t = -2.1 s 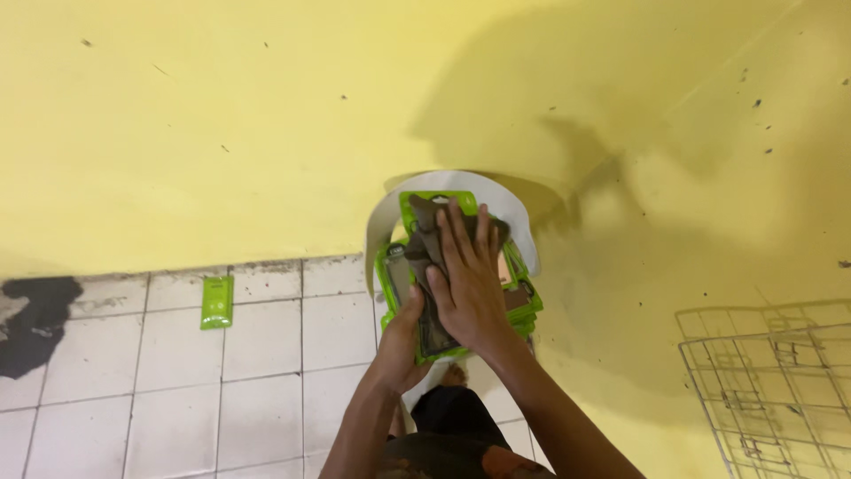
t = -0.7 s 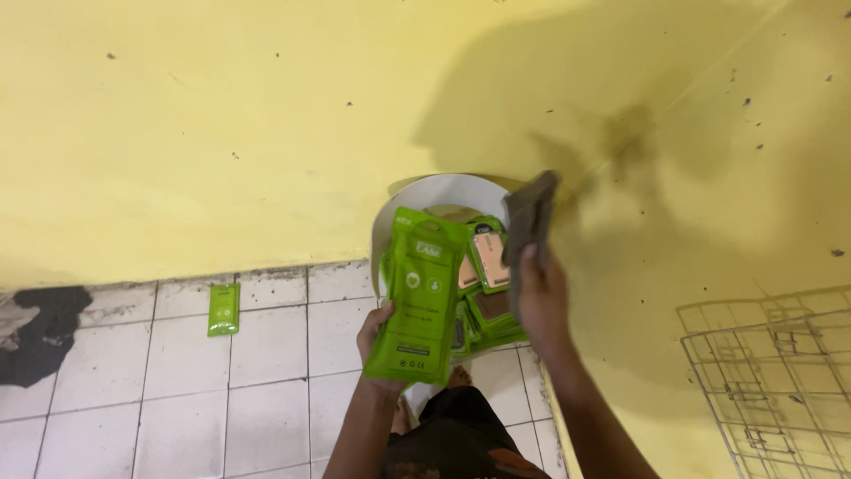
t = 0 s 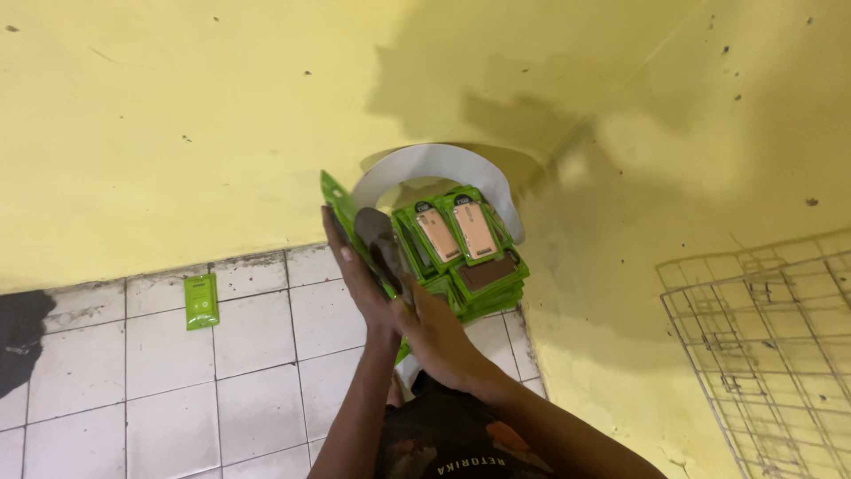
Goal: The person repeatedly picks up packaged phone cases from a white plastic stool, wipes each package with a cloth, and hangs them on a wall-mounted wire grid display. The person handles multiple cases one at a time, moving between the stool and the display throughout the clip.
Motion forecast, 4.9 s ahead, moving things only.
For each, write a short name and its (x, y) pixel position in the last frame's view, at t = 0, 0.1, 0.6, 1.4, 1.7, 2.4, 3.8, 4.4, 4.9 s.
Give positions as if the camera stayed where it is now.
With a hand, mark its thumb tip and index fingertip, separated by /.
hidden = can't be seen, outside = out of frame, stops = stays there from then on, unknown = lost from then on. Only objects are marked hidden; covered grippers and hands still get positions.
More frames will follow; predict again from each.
dark grey-brown cloth: (379, 246) (387, 249) (459, 269) (425, 260) (443, 285) (416, 259) hidden hidden hidden
smoky black phone case in green package: (362, 242) (368, 252) (387, 267) (396, 261) (339, 252) (390, 329) outside outside outside
left hand: (365, 262)/(332, 217) (357, 261)/(328, 213) (381, 263)/(373, 245) (366, 257)/(390, 249) (302, 249)/(316, 232) (356, 319)/(368, 312) outside outside outside
right hand: (392, 302)/(390, 263) (397, 304)/(393, 274) (447, 287)/(452, 280) (429, 296)/(417, 268) (457, 274)/(458, 267) (436, 267)/(436, 255) outside outside outside

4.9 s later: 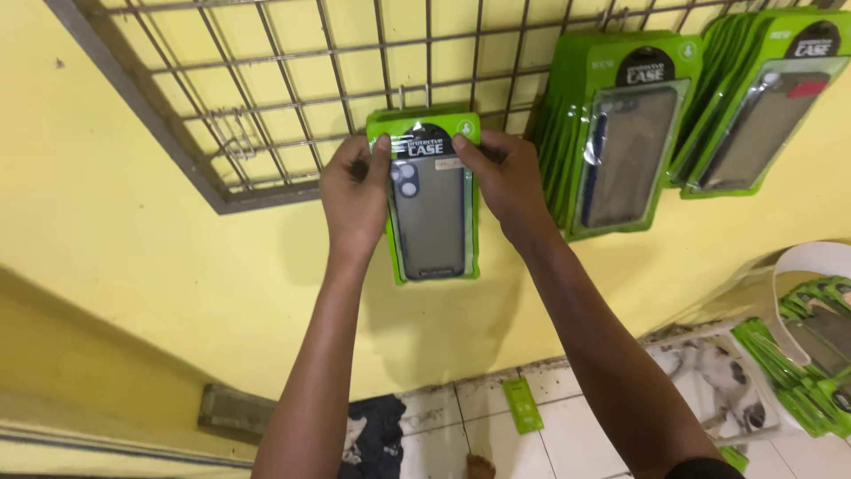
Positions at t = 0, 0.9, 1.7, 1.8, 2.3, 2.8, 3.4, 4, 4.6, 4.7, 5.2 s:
dark grey-brown cloth: hidden hidden (849, 323) (849, 323) (849, 323) (849, 323) (849, 323) (849, 323) (842, 326) outside outside
smoky black phone case in green package: (429, 202) (442, 186) hidden hidden hidden hidden hidden hidden hidden hidden hidden
left hand: (385, 139)/(388, 160) (406, 167)/(371, 158) (596, 383)/(603, 385) (636, 388)/(641, 391) (829, 366)/(826, 365) outside outside outside outside/(850, 337) outside outside
right hand: (459, 140)/(464, 163) (479, 182)/(500, 171) (782, 445)/(763, 433) (837, 469)/(818, 456) outside outside outside outside outside outside outside

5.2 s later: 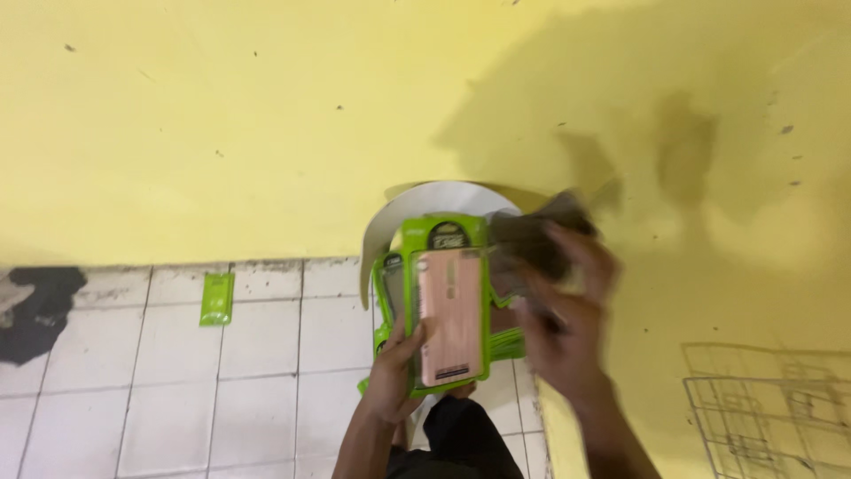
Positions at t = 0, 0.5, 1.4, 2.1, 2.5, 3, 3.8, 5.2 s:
dark grey-brown cloth: (532, 246) (427, 226) (460, 276) (408, 235) (401, 296) (494, 274) (455, 276) hidden
pink phone case in green package: (447, 306) (437, 293) (459, 290) (409, 276) (399, 264) (406, 259) (414, 322) outside
left hand: (420, 329)/(423, 295) (410, 287)/(432, 256) (406, 283)/(452, 259) (376, 262)/(413, 232) (362, 244)/(398, 221) (392, 271)/(381, 255) (406, 318)/(400, 314) outside
right hand: (520, 299)/(515, 269) (436, 280)/(425, 227) (452, 332)/(471, 285) (402, 291)/(389, 245) (404, 366)/(384, 324) (503, 271)/(496, 270) (451, 316)/(448, 284) outside

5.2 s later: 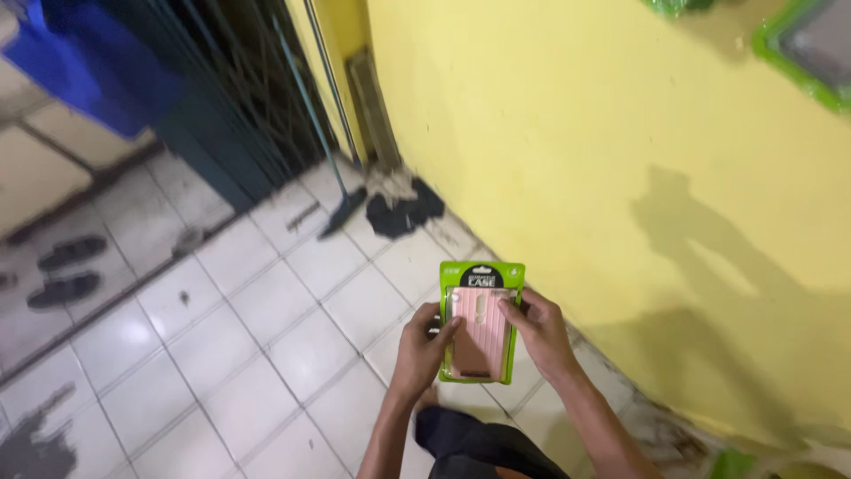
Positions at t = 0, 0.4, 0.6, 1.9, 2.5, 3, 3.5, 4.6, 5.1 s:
pink phone case in green package: (479, 323) (448, 172) (475, 78) outside outside hidden hidden hidden hidden
left hand: (457, 321)/(454, 314) (428, 165)/(432, 160) (457, 71)/(458, 29) (549, 9)/outside (554, 218)/(563, 217) (616, 395)/(621, 395) outside outside outside
right hand: (501, 307)/(495, 298) (472, 166)/(472, 160) (503, 77)/(507, 81) (591, 79)/(611, 84) (629, 331)/(623, 327) outside outside outside outside

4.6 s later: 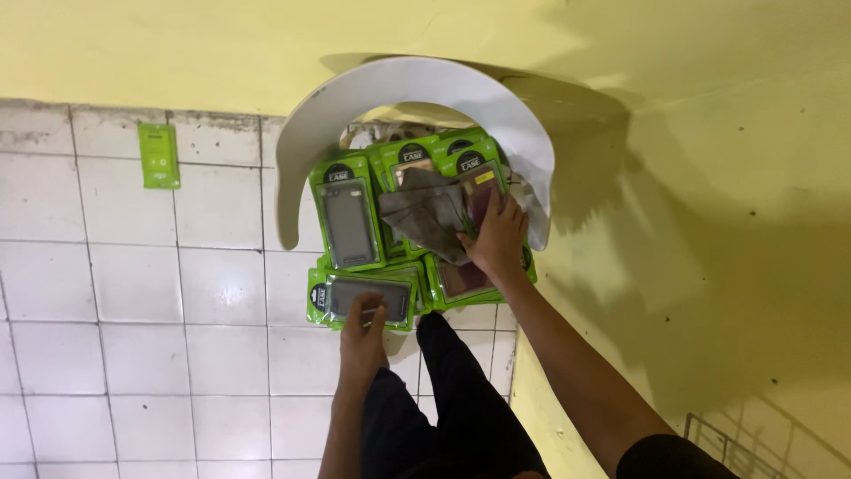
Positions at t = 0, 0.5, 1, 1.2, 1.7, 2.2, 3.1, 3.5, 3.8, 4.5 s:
dark grey-brown cloth: (425, 213) (420, 210) (430, 228) (429, 300) hidden hidden outside (541, 430) (411, 416) (490, 427)
maroon phone case in green package: (483, 194) (469, 186) (465, 217) (465, 266) (371, 365) (398, 344) (360, 371) (402, 377) (409, 405) (407, 375)
left hand: (383, 311)/(380, 298) (398, 326)/(404, 301) (380, 318)/(378, 298) (323, 302)/(334, 277) (362, 360)/(389, 325) (375, 387)/(391, 346) (274, 407)/(371, 361) (349, 393)/(380, 334) (376, 410)/(415, 355) (374, 406)/(372, 332)
right hand: (461, 237)/(497, 188) (457, 231)/(493, 171) (452, 258)/(487, 203) (459, 337)/(477, 265) (411, 456)/(431, 418) (441, 407)/(433, 356) outside (516, 460)/(531, 442) (404, 467)/(369, 433) (513, 466)/(511, 380)

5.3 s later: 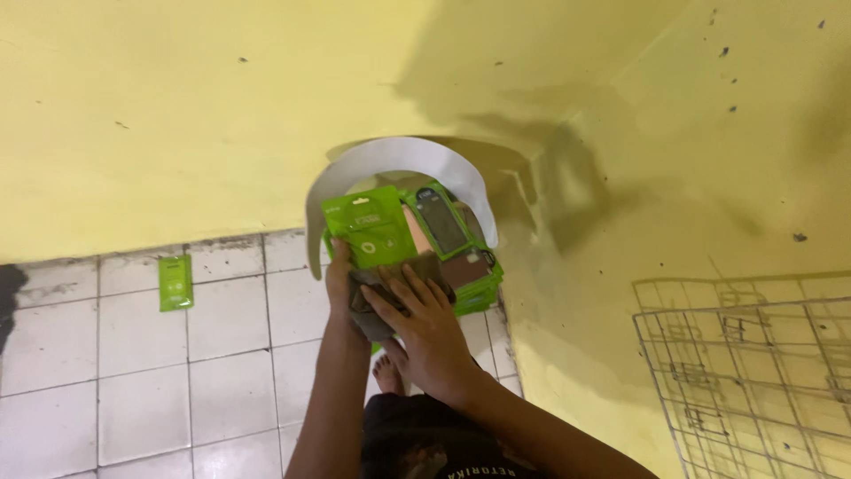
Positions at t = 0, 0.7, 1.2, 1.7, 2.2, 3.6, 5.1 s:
dark grey-brown cloth: (392, 295) (427, 259) (402, 257) (405, 251) stops
maroon phone case in green package: (376, 263) (380, 300) (370, 336) (292, 376) (23, 476) outside hidden
left hand: (337, 236)/(365, 226) (347, 292)/(355, 290) (336, 333)/(348, 330) (252, 386)/(278, 362) outside unknown
right hand: (386, 341)/(368, 290) (433, 264)/(427, 245) (412, 279)/(405, 254) (297, 366)/(290, 346) (34, 460)/(14, 438) outside (222, 317)/(241, 308)

